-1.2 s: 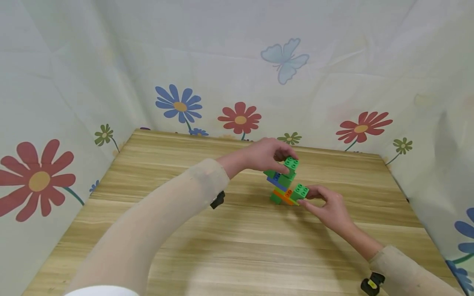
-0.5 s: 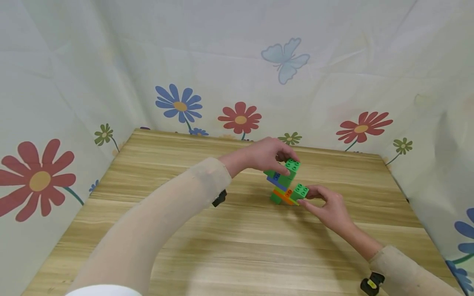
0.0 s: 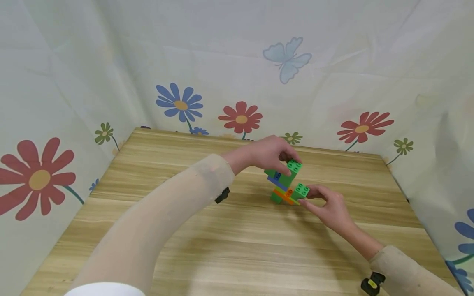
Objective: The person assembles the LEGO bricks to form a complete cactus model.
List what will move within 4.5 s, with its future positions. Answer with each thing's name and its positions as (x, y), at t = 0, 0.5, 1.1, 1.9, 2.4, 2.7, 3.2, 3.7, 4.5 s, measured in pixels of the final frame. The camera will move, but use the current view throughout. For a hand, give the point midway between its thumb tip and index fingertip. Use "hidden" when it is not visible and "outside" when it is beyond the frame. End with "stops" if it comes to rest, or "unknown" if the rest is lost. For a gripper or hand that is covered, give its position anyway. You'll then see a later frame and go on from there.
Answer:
left hand: (290, 169) (290, 169) (290, 168) (288, 170) (286, 167) (275, 163) (269, 166) (267, 168) (258, 162)
right hand: (295, 195) (295, 194) (295, 194) (295, 194) (295, 194) (295, 194) (296, 193) (298, 195) (293, 184)

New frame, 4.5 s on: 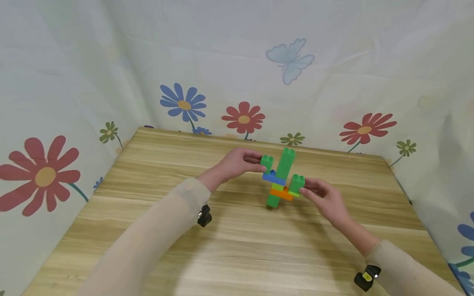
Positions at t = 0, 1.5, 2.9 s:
green, blue and orange LEGO cactus model: (281, 179) (259, 179) (257, 182)
left hand: (260, 162) (239, 168) (234, 167)
right hand: (295, 185) (273, 179) (274, 174)

